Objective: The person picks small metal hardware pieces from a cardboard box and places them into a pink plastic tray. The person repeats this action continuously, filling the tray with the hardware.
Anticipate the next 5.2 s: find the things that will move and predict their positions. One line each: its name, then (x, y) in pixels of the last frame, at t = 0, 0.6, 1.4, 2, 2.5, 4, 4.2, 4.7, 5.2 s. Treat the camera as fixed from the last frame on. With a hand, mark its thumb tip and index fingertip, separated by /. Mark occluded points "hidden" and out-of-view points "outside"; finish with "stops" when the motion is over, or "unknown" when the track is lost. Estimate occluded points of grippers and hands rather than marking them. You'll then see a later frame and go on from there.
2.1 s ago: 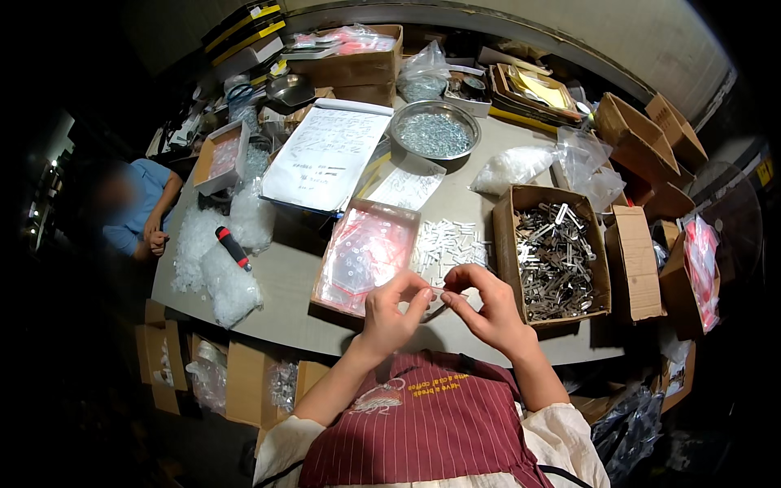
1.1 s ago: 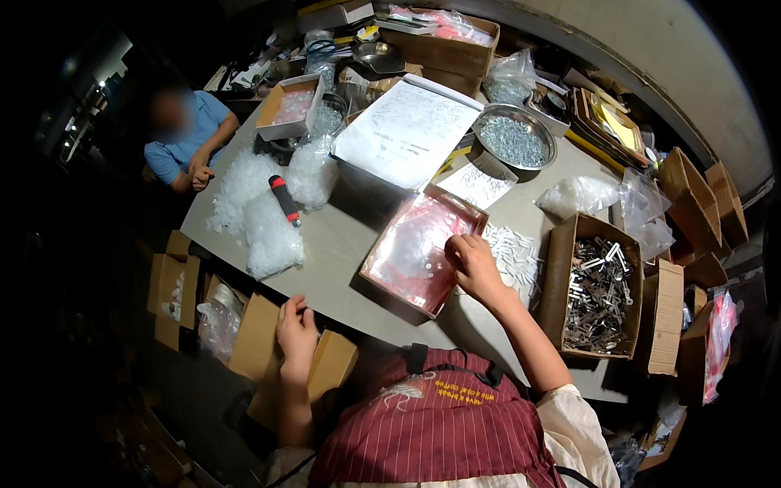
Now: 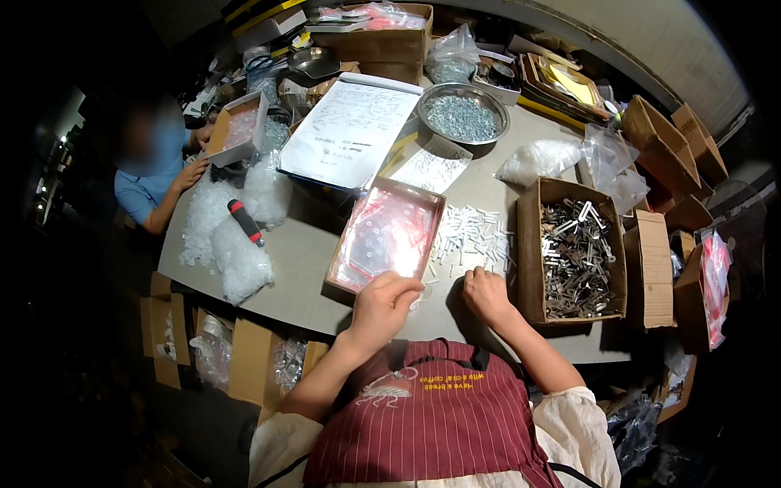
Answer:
small clear zip bag: (414, 299) (443, 298) (440, 310) (432, 318) (474, 303) (445, 292) (425, 294) (286, 325) hidden
bunch of white plastic wall plugs: (471, 273) (449, 292) hidden hidden hidden hidden hidden hidden hidden
slim metal brackets: hidden hidden hidden (536, 250) (484, 283) (447, 299) (430, 304) (296, 338) hidden
left hand: (418, 292)/(413, 287) (445, 307)/(446, 278) (451, 316)/(447, 300) (447, 323)/(446, 306) (484, 306)/(477, 292) (442, 271)/(440, 272) (412, 270)/(412, 274) (271, 320)/(276, 319) (306, 290)/(305, 288)
right hand: (467, 285)/(473, 283) (468, 298)/(455, 282) (537, 269)/(533, 249) (548, 249)/(547, 245) (496, 311)/(493, 300) (452, 282)/(456, 273) (429, 273)/(432, 273) (390, 254)/(396, 244) (393, 234)/(400, 221)

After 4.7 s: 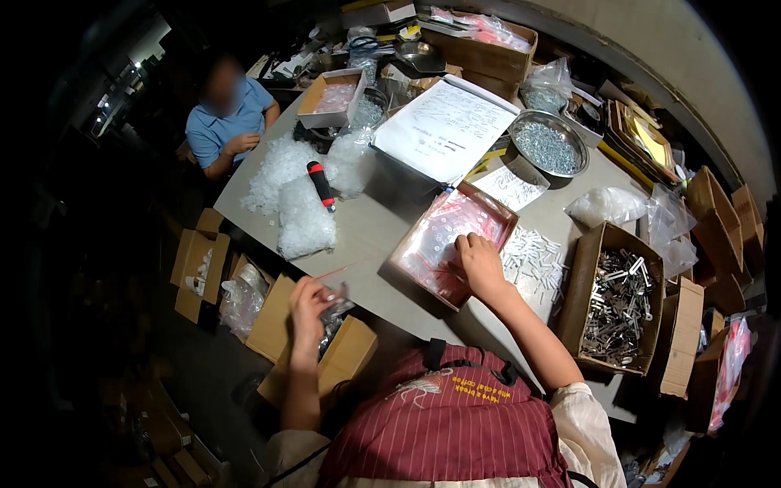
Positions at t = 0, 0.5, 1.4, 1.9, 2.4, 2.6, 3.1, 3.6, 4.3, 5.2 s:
small clear zip bag: hidden hidden (466, 284) (459, 290) (460, 290) (468, 292) (488, 300) (492, 327) (479, 323) (479, 324)
bunch of white plastic wall plugs: hidden hidden hidden hidden (498, 280) (490, 291) (494, 297) hidden hidden hidden
left hand: (321, 283)/(325, 284) (365, 265)/(364, 263) (466, 266)/(468, 260) (463, 275)/(455, 276) (470, 296)/(463, 281) (475, 301)/(472, 282) (482, 309)/(490, 289) (486, 325)/(502, 305) (489, 332)/(488, 321) (488, 332)/(488, 322)
right hand: (453, 254)/(462, 247) (462, 237)/(472, 227) (484, 285)/(487, 259) (487, 304)/(492, 293) (495, 292)/(501, 287) (485, 308)/(493, 302) (504, 307)/(506, 293) (500, 363)/(487, 337) (592, 295)/(596, 292) (586, 290)/(588, 289)

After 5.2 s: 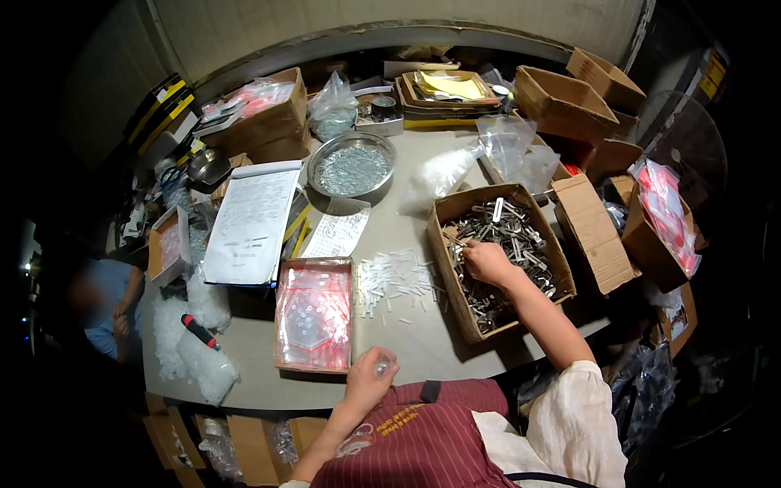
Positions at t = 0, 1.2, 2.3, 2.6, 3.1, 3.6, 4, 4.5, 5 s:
small clear zip bag: (382, 366) (384, 358) (382, 362) (391, 357) (392, 349) (392, 337) (392, 343) (386, 346) (381, 352)
slim metal brackets: hidden hidden hidden hidden hidden (430, 323) (408, 340) (412, 343) (402, 353)
left hand: (395, 367)/(388, 360) (395, 357)/(387, 345) (395, 359)/(392, 353) (398, 355)/(393, 348) (400, 348)/(394, 342) (400, 339)/(390, 328) (388, 344)/(382, 331) (386, 341)/(384, 328) (382, 343)/(389, 329)
right hand: (467, 264)/(469, 261) (504, 240)/(503, 239) (458, 264)/(457, 260) (464, 273)/(457, 258) (474, 250)/(469, 245) (426, 303)/(424, 306) (403, 328)/(402, 333) (406, 330)/(399, 329) (397, 342)/(389, 330)

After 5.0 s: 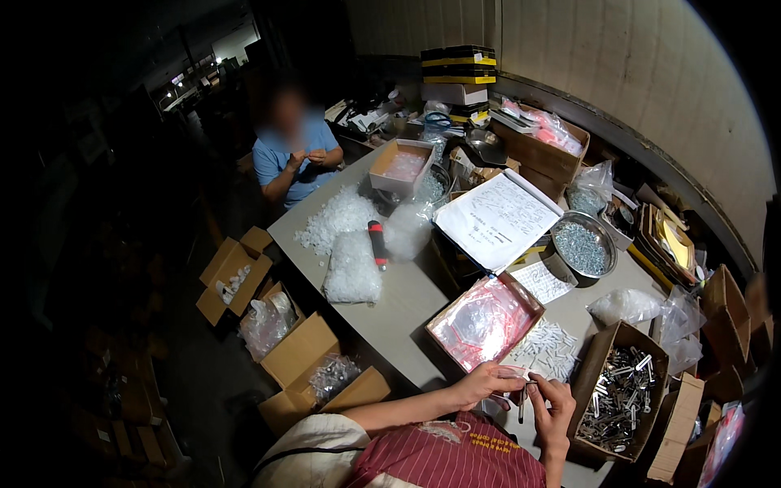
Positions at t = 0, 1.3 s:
small clear zip bag: (508, 388) (500, 374)
slim metal brackets: (522, 401) (526, 377)
left hand: (519, 383)/(525, 378) (507, 380)/(502, 366)

